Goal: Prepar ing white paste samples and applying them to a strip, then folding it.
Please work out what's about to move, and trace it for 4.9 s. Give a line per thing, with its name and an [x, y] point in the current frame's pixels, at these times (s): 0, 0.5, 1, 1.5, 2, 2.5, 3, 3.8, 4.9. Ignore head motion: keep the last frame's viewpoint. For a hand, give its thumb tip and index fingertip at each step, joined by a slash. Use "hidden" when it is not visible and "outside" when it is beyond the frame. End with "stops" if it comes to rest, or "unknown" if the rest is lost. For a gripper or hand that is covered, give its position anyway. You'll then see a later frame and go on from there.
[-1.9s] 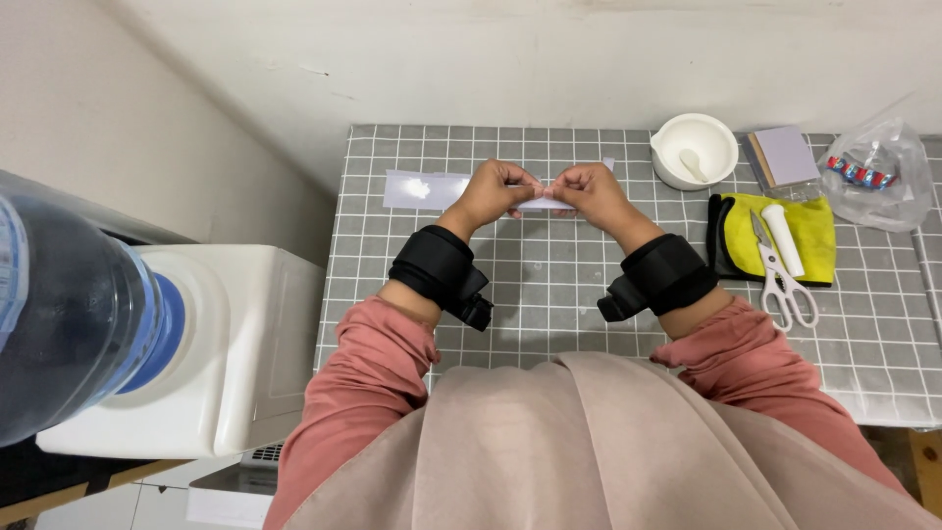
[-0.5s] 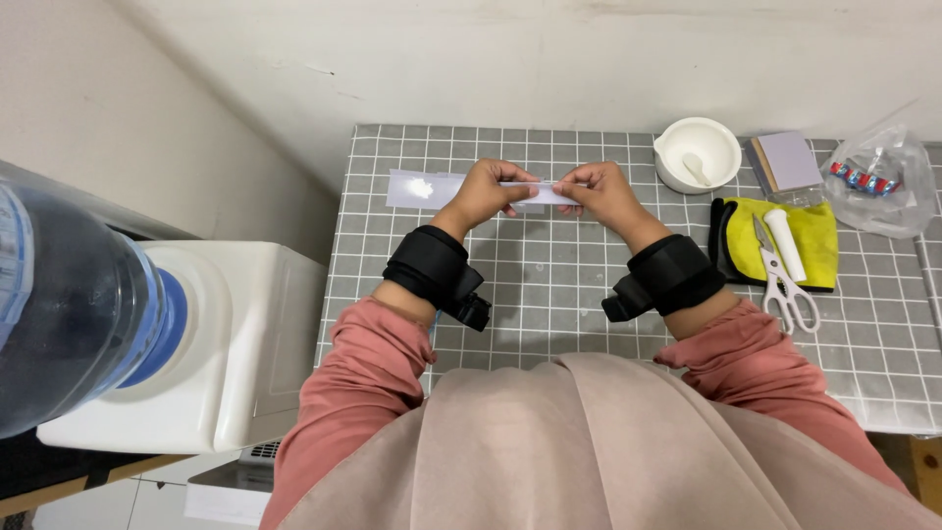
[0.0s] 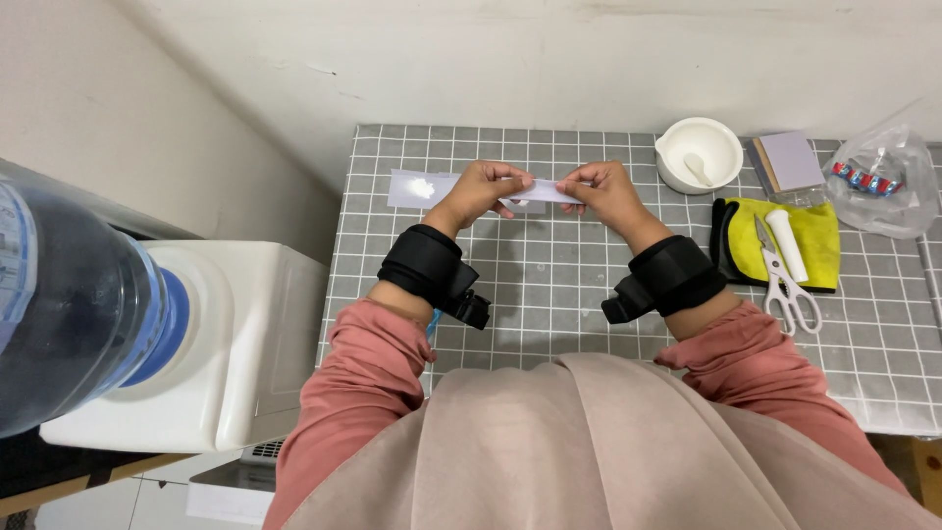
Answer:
folded lilac paper strip: [545, 191] [544, 194] [548, 190] [546, 191] [544, 185] [544, 176] [543, 178] [544, 180] [528, 178]
left hand: [528, 183]/[533, 181] [537, 184]/[539, 185] [527, 186]/[530, 186] [525, 184]/[529, 182] [519, 182]/[532, 176] [519, 174]/[535, 167] [503, 176]/[527, 170] [521, 178]/[527, 163] [501, 162]/[493, 134]
right hand: [560, 186]/[556, 192] [550, 188]/[548, 190] [567, 186]/[567, 190] [564, 189]/[560, 185] [573, 179]/[563, 173] [577, 173]/[569, 165] [578, 173]/[569, 170] [570, 183]/[569, 171] [564, 209]/[540, 189]

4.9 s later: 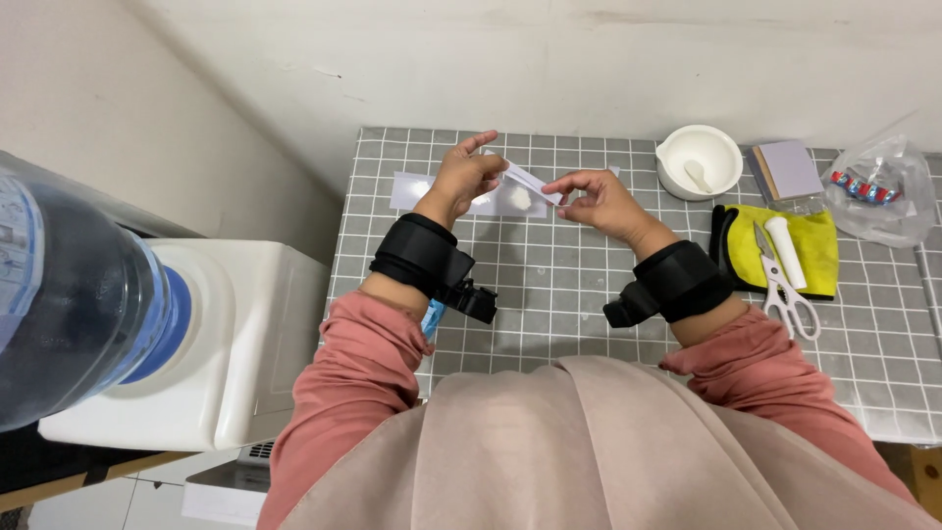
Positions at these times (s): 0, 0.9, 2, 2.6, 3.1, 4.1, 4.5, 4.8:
left hand: [503, 165]/[496, 136] [510, 170]/[502, 146] [526, 157]/[520, 164] [533, 171]/[527, 172] [528, 180]/[526, 183] [529, 158]/[526, 159] [530, 147]/[522, 148] [521, 160]/[520, 158]
right hand: [564, 212]/[542, 192] [535, 206]/[521, 197] [541, 181]/[538, 182] [549, 174]/[549, 175] [550, 170]/[562, 171] [549, 170]/[552, 166] [552, 166]/[556, 163] [543, 166]/[547, 160]

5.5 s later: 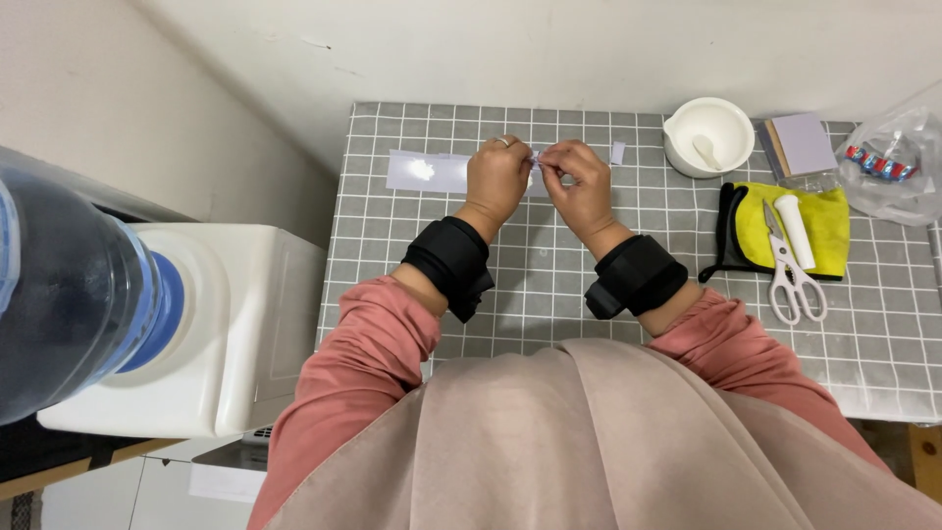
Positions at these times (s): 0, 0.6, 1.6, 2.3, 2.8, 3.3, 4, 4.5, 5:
folded lilac paper strip: [534, 156] [539, 160] [538, 166] [545, 171] [545, 173] stops
left hand: [526, 159]/[528, 158] [530, 160]/[532, 158] [530, 164]/[529, 165] [537, 169]/[536, 168] [542, 175]/[536, 171] stops
right hand: [543, 162]/[541, 156] [550, 160]/[548, 155] [544, 167]/[548, 162] [553, 170]/[554, 166] [553, 176]/[548, 169] [556, 177]/[553, 171] stops

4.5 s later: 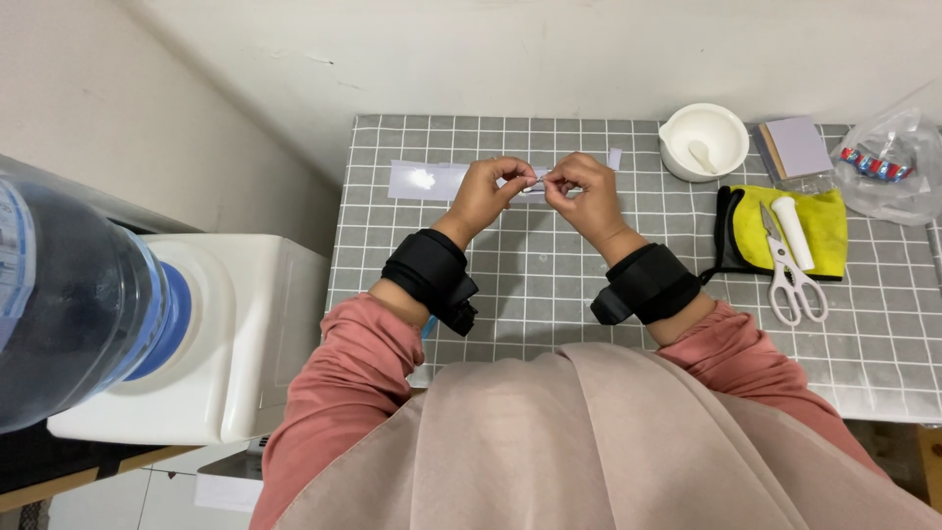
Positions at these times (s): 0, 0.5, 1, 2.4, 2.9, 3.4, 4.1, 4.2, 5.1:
left hand: [534, 180]/[535, 181] [534, 180]/[534, 181] [536, 187]/[534, 179] [551, 191]/[556, 149] [540, 175]/[545, 169] [541, 174]/[543, 167] [547, 178]/[553, 178] [544, 179]/[549, 177] [544, 180]/[547, 170]
right hand: [547, 183]/[547, 181] [544, 185]/[546, 180] [543, 189]/[542, 184] [557, 177]/[569, 160] [565, 169]/[571, 162] [566, 172]/[563, 164] [564, 177]/[570, 175] [566, 174]/[567, 172] [568, 176]/[568, 167]

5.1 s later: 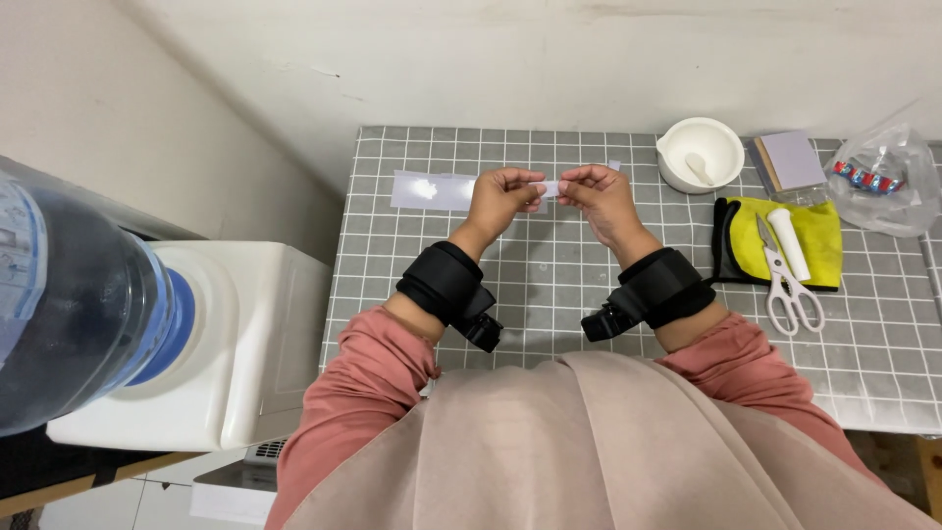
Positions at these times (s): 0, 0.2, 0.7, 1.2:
right hand: [565, 183]/[564, 175] [561, 185]/[558, 176] [555, 201]/[555, 187] [562, 193]/[561, 182]

